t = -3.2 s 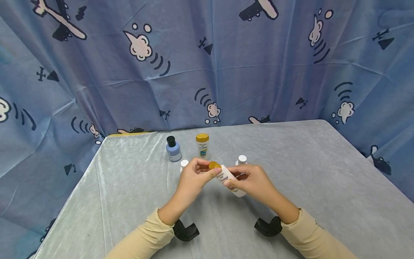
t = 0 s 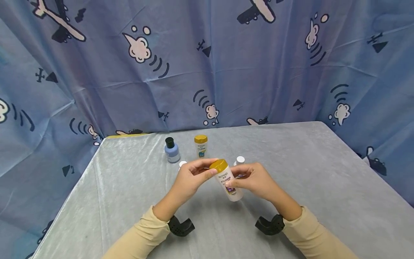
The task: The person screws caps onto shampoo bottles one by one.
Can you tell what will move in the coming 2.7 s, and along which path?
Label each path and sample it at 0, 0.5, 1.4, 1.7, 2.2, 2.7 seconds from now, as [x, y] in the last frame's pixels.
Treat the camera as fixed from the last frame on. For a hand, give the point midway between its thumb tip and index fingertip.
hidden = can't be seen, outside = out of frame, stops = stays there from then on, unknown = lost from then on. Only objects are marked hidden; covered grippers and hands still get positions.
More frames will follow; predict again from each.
white shampoo bottle with purple label: [229, 184] [230, 160] [236, 139] [236, 142] [237, 147] [238, 149]
yellow bottle cap: [219, 166] [221, 141] [234, 122] [235, 127] [237, 133] [238, 136]
left hand: [225, 166] [227, 143] [239, 124] [240, 129] [241, 135] [242, 138]
right hand: [232, 179] [233, 154] [242, 132] [242, 137] [243, 142] [244, 145]

